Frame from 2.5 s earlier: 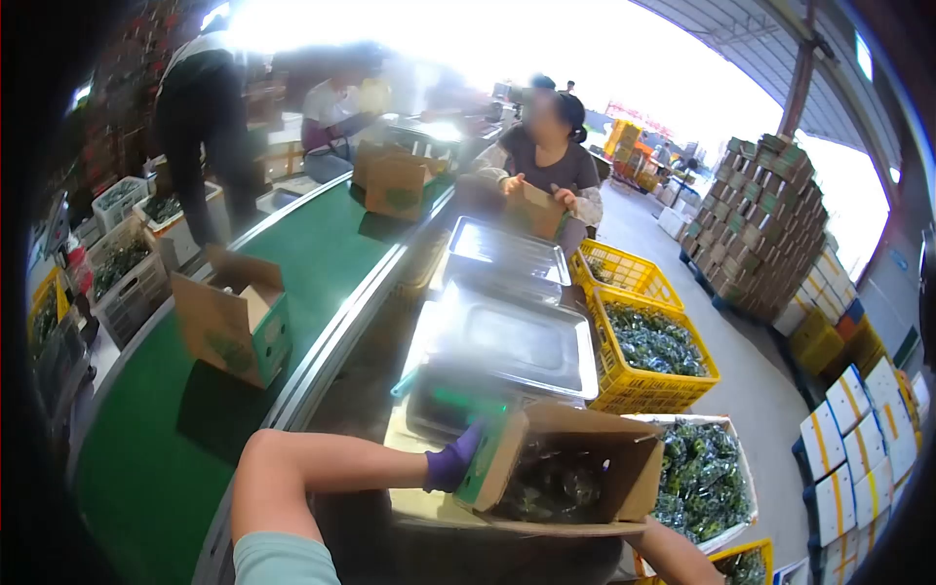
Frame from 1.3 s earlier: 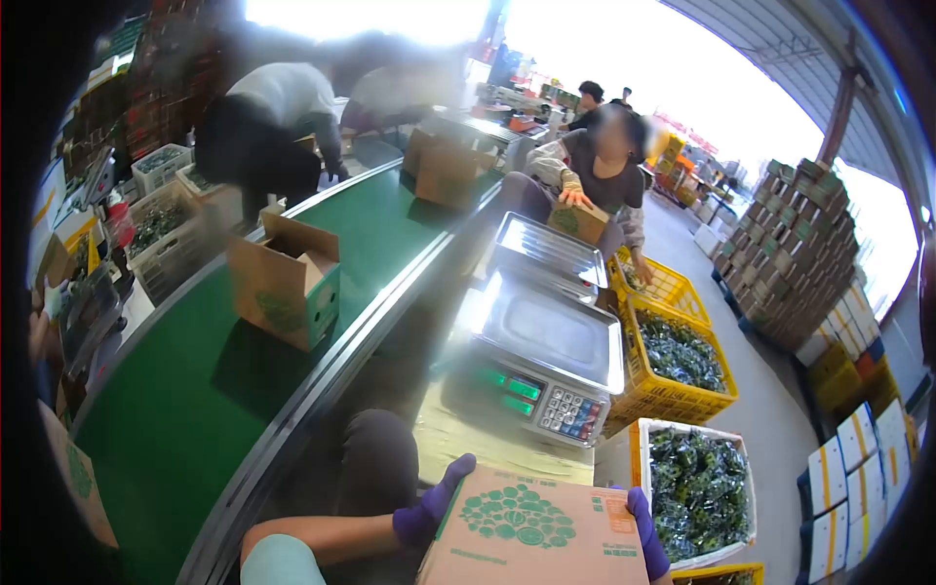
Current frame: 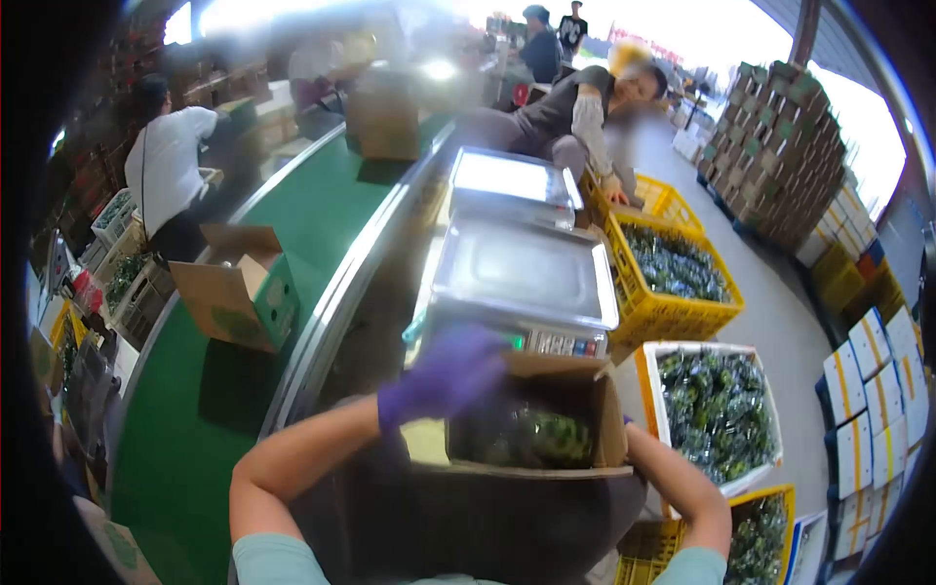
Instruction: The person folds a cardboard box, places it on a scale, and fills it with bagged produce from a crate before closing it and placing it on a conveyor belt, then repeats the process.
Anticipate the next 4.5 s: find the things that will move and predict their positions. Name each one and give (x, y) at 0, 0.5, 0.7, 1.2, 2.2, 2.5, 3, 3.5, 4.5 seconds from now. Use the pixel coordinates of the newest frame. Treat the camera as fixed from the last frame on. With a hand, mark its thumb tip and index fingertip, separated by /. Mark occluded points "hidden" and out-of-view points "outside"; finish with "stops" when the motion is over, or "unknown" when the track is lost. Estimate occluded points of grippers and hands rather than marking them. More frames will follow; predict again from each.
cardboard box with green print: (535, 417) (532, 411) (529, 407) (537, 425) (493, 446) (506, 439) (523, 418) (511, 428) (530, 413)
left hand: (496, 370)/(505, 344) (508, 350)/(516, 338) (531, 364)/(538, 336) (505, 466)/(506, 447) (533, 430)/(543, 380) (539, 419)/(550, 349) (514, 475)/(522, 390) (508, 481)/(539, 390) (487, 477)/(531, 407)
right hand: (580, 403)/(577, 396) (543, 434)/(554, 397) (547, 421)/(556, 391) (558, 437)/(561, 405) (571, 423)/(579, 425) (567, 414)/(571, 413) (544, 432)/(567, 409) (517, 446)/(543, 376) (559, 422)/(601, 368)

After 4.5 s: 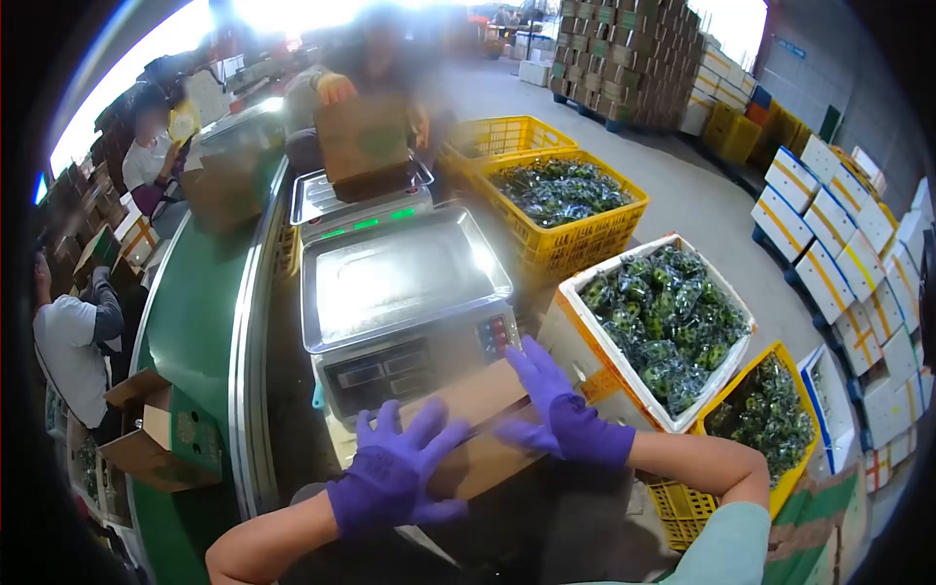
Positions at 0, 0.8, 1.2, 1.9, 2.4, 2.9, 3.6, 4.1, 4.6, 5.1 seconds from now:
cardboard box with green print: (465, 431) (457, 440) (456, 445) (446, 449) (472, 454) (469, 439) (470, 441) (470, 449) (460, 450) (455, 438)
left hand: (458, 513)/(460, 427) (473, 501)/(445, 406) (448, 466)/(435, 393) (442, 461)/(454, 441) (485, 445)/(501, 409) (492, 421)/(480, 413) (513, 431)/(509, 421) (481, 440)/(498, 420) (473, 450)/(464, 385) (484, 500)/(464, 419)
right hand: (502, 422)/(517, 347) (442, 388)/(424, 357) (527, 412)/(508, 400) (501, 464)/(480, 425) (547, 416)/(534, 392) (547, 409)/(547, 400) (551, 410)/(536, 391) (538, 406)/(544, 403) (547, 460)/(530, 423) (506, 424)/(511, 358)

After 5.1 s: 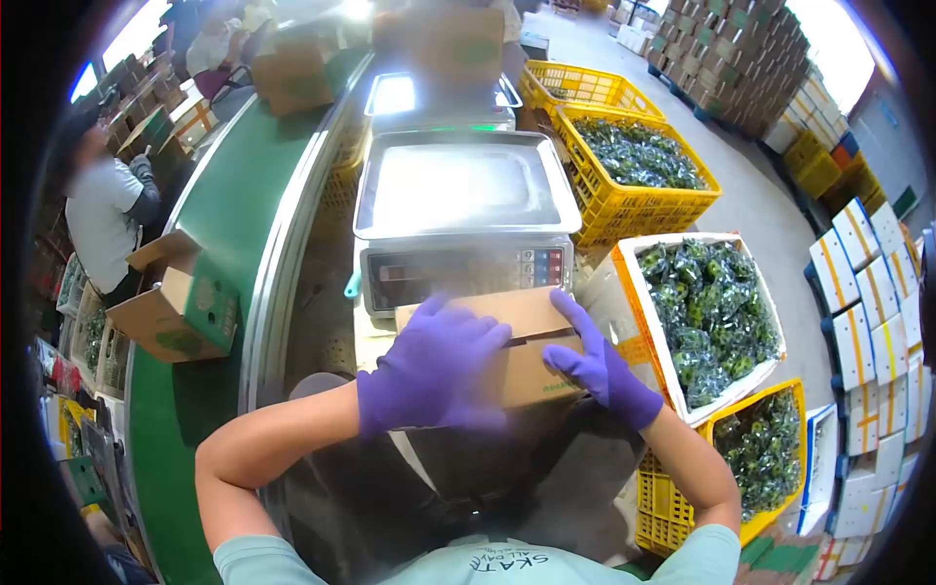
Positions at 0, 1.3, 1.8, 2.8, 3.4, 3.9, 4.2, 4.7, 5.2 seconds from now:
cardboard box with green print: (490, 355) (399, 391) (166, 424) stops
cardboard box with green print: hidden hidden hidden (581, 334) (707, 236) (581, 340) (564, 386) (509, 390) (511, 337)
left hand: (504, 428)/(508, 337) (361, 493)/(413, 438) (181, 448)/(145, 405) (536, 391)/(551, 375) (536, 343)/(525, 256) (462, 438)/(444, 418) (514, 485)/(500, 410) (372, 385)/(392, 265) (545, 329)/(578, 264)
right hand: (549, 354)/(568, 290) (552, 445)/(513, 395) (180, 448)/(196, 411) (579, 326)/(583, 324) (729, 358)/(729, 333) (725, 345)/(718, 291) (644, 325)/(708, 266) (641, 377)/(655, 363) (528, 347)/(546, 323)

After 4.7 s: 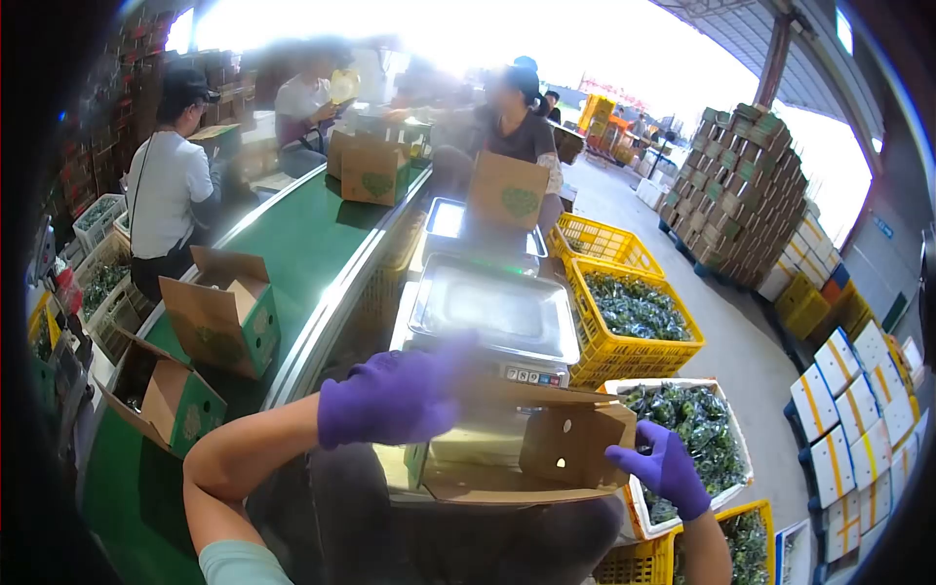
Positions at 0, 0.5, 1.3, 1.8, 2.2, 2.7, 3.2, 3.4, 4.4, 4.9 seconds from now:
cardboard box with green print: (526, 442) (523, 421) (582, 426) (582, 414) (685, 399) (664, 415) (658, 398) (648, 409) (633, 404) (635, 403)
bagged green fruit: hidden hidden hidden hidden (667, 472) (720, 442) hidden hidden hidden hidden
left hand: (454, 410)/(481, 345) (552, 411)/(581, 371) (568, 449)/(588, 402) (561, 428)/(577, 339) (680, 373)/(670, 356) (652, 383)/(650, 394) (639, 368)/(643, 380) (633, 379)/(630, 390) (611, 377)/(614, 386) (617, 380)/(616, 392)
right hand: (613, 452)/(624, 448) (530, 435)/(545, 421) (564, 416)/(575, 383) (666, 417)/(682, 387) (651, 463)/(671, 454) (706, 449)/(714, 441) (700, 414)/(720, 423) (674, 424)/(702, 421) (655, 401)/(682, 387) (680, 401)/(688, 399)

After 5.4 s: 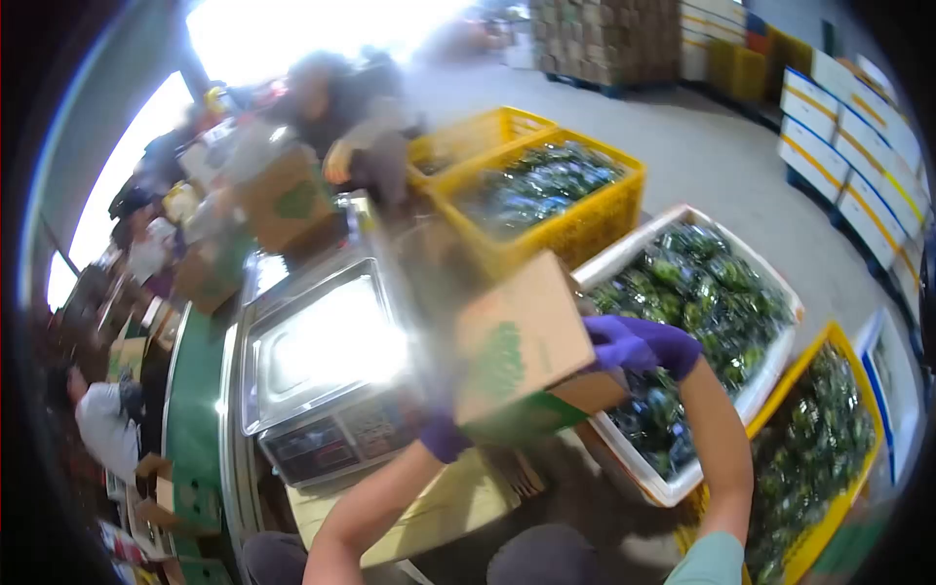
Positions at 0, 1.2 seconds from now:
left hand: (469, 357)/(504, 352) (494, 375)/(497, 375)
right hand: (577, 361)/(552, 339) (610, 331)/(627, 320)

